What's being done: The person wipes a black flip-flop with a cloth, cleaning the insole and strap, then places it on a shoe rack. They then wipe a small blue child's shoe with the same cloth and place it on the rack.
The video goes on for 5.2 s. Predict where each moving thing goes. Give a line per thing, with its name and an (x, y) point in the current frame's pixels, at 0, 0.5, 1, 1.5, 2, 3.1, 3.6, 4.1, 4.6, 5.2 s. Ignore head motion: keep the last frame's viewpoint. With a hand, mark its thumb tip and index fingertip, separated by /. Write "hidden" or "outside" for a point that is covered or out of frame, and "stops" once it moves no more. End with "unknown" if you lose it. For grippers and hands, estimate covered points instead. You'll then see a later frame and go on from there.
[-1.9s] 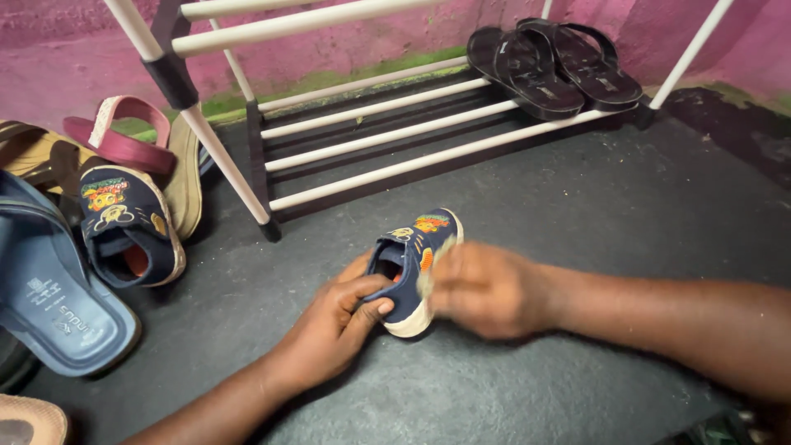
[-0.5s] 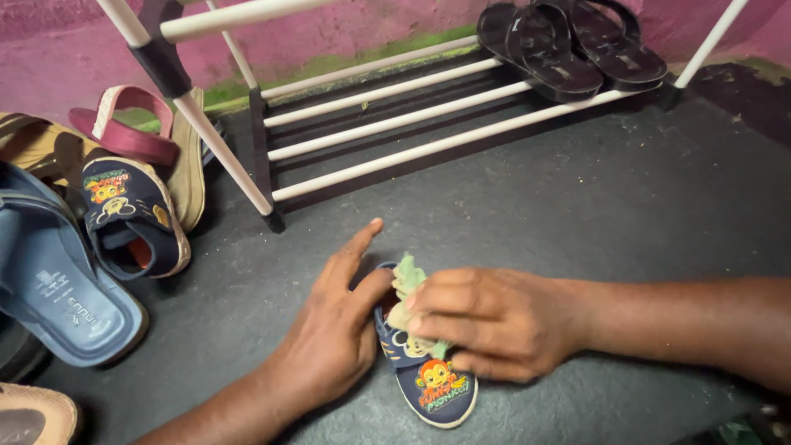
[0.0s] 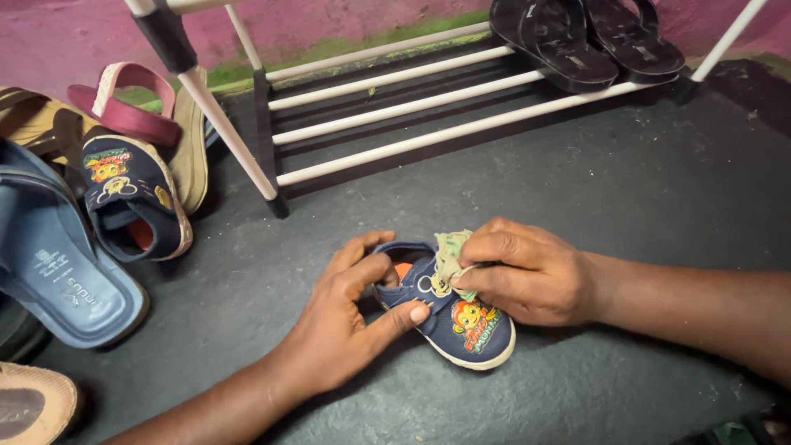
small navy child's shoe: (442, 309) (439, 300) (411, 257) (426, 325) (428, 327) (404, 260) (397, 254) (400, 238) stops
green and beige cloth: (452, 260) (454, 248) (423, 272) (432, 247) (464, 269) (421, 283) (436, 273) (436, 233) (437, 217) (440, 213)
left hand: (424, 315)/(399, 289) (424, 319)/(427, 290) (413, 314)/(420, 266) (424, 334)/(428, 314) (409, 300)/(425, 311) (416, 308)/(391, 230) (406, 303)/(373, 249) (384, 281)/(375, 249) stops
right hand: (472, 294)/(457, 279) (478, 249)/(467, 239) (461, 337)/(441, 313) (462, 290)/(457, 280) (454, 268)/(426, 236) (462, 307)/(438, 298) (459, 294)/(442, 286) (454, 243)/(443, 233) (454, 231)/(436, 215) (457, 255)/(429, 241)

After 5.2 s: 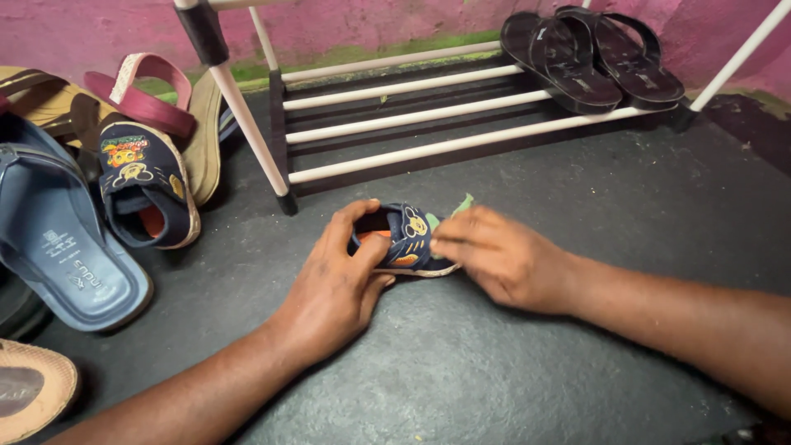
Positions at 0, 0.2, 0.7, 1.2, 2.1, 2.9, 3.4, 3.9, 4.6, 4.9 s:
small navy child's shoe: (407, 240) (410, 239) (405, 241) (421, 254) (409, 247) (412, 246) (414, 240) (410, 240) (409, 243) (415, 236)
green and beige cloth: (449, 219) (446, 219) (441, 241) (468, 264) (448, 224) (443, 250) (449, 214) (458, 211) (447, 264) (447, 269)
left hand: (390, 279)/(385, 244) (390, 280)/(385, 244) (389, 281)/(384, 245) (388, 294)/(404, 275) (390, 285)/(392, 260) (394, 283)/(392, 254) (395, 278)/(389, 236) (403, 288)/(371, 194) (411, 299)/(378, 228) (397, 292)/(402, 244)
right hand: (463, 261)/(437, 245) (472, 243)/(446, 227) (466, 265)/(442, 252) (473, 267)/(463, 256) (469, 251)/(465, 235) (455, 276)/(445, 262) (463, 235)/(452, 218) (472, 227)/(463, 207) (465, 290)/(457, 282) (462, 296)/(450, 283)

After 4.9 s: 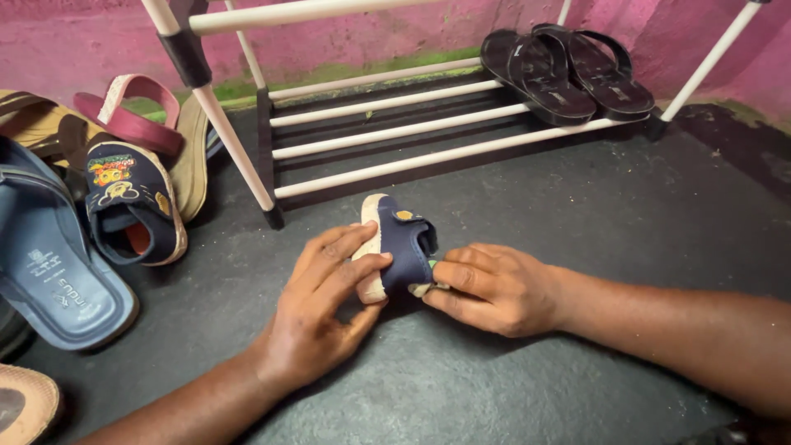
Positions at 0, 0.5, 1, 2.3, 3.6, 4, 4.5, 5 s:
small navy child's shoe: (395, 248) (415, 254) (418, 256) (420, 264) (415, 282) stops
green and beige cloth: (428, 279) (436, 273) (440, 249) (415, 290) (438, 213) (440, 213) (441, 212) (434, 221)
left hand: (380, 304)/(382, 257) (377, 322)/(406, 283) (386, 324)/(421, 295) (418, 344)/(401, 240) (416, 337)/(391, 238) (416, 336)/(389, 237) (415, 346)/(389, 246) (414, 343)/(386, 242)
right hand: (444, 306)/(431, 293) (460, 271)/(437, 255) (456, 266)/(434, 255) (449, 324)/(427, 308) (459, 229)/(440, 216) (459, 228)/(439, 207) (450, 227)/(437, 204) (451, 234)/(436, 217)

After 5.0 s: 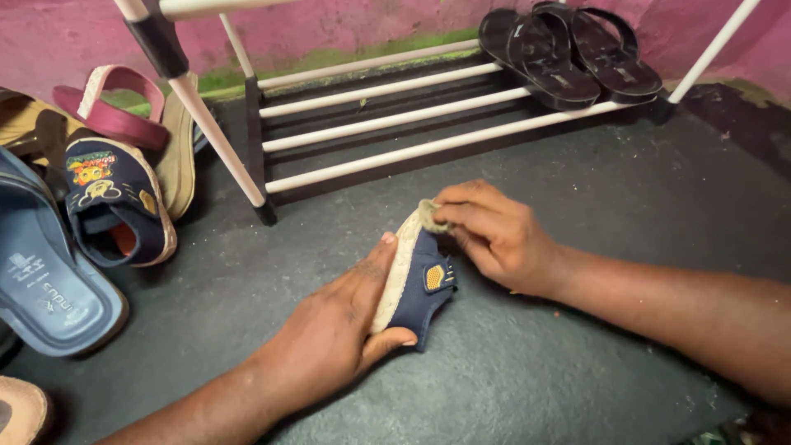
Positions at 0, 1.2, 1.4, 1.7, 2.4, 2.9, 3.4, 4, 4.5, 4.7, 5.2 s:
small navy child's shoe: (415, 279) (385, 259) (382, 254) (387, 257) (399, 263) (394, 253) (405, 260) (414, 269) (413, 266) (408, 269) (386, 251)
green and beige cloth: (433, 216) (433, 229) (431, 264) (441, 256) (453, 207) (455, 223) (413, 275) (434, 206) (437, 204) (424, 234) (444, 232)
left hand: (414, 343)/(383, 239) (319, 241)/(370, 228) (311, 241)/(357, 224) (316, 240)/(382, 241) (405, 320)/(382, 230) (402, 321)/(372, 224) (399, 334)/(395, 243) (400, 334)/(403, 248) (400, 333)/(400, 245) (399, 332)/(397, 243) (388, 297)/(363, 227)
right hand: (450, 229)/(434, 212) (452, 246)/(443, 230) (440, 280)/(433, 270) (455, 273)/(447, 265) (471, 220)/(454, 196) (474, 241)/(449, 224) (449, 285)/(422, 271) (462, 221)/(430, 202) (463, 220)/(427, 195) (455, 252)/(420, 235) (451, 247)/(440, 211)

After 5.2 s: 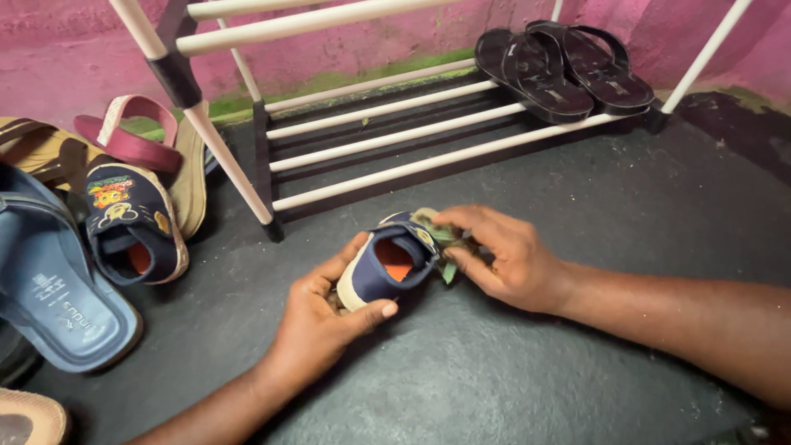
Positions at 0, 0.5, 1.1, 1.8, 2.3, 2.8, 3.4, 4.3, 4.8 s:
small navy child's shoe: (388, 261) (384, 256) (393, 252) (395, 250) (426, 269) (418, 261) (408, 279) (401, 252) (460, 116)
green and beige cloth: (445, 241) (441, 228) (445, 232) (452, 239) (444, 289) (450, 251) (436, 258) (454, 245) (437, 246)
left hand: (391, 306)/(366, 237) (389, 300)/(366, 232) (377, 289)/(382, 248) (376, 290)/(370, 241) (398, 324)/(391, 263) (398, 318)/(386, 274) (414, 350)/(384, 317) (395, 315)/(381, 294) (472, 172)/(478, 144)
right hand: (453, 256)/(440, 221) (458, 244)/(440, 219) (452, 246)/(444, 223) (457, 255)/(455, 240) (448, 318)/(441, 311) (463, 267)/(453, 258) (459, 275)/(436, 263) (457, 259)/(435, 223) (501, 180)/(508, 88)

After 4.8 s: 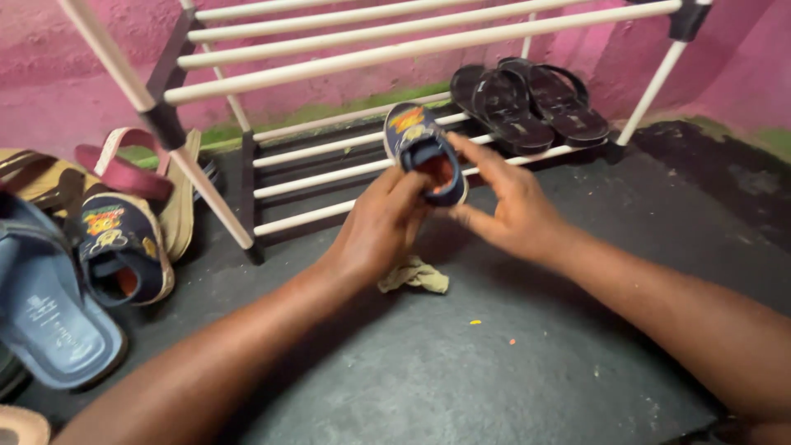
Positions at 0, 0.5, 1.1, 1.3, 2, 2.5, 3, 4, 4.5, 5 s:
small navy child's shoe: (424, 152) (440, 124) (427, 124) (425, 126) (419, 130) stops
green and beige cloth: (415, 277) (415, 277) (415, 277) (415, 277) (415, 277) (415, 277) (415, 277) (400, 277) (384, 313) (375, 281)
small navy child's shoe: (124, 248) (124, 248) (124, 248) (124, 248) (124, 248) (124, 248) (124, 248) (349, 254) (369, 249) (375, 246)
left hand: (426, 206)/(429, 181) (438, 157)/(440, 137) (421, 146)/(429, 123) (418, 148)/(424, 114) (451, 193)/(414, 130) (362, 290)/(311, 201) (168, 309)/(79, 270) (315, 289)/(298, 267) (341, 274)/(336, 258) (347, 287)/(347, 272)
right hand: (453, 212)/(452, 133) (465, 185)/(467, 115) (452, 206)/(451, 148) (452, 208)/(452, 149) (449, 223)/(449, 146) (339, 303)/(279, 205) (155, 346)/(91, 267) (402, 276)/(396, 227) (390, 310)/(374, 288) (382, 303)/(361, 284)

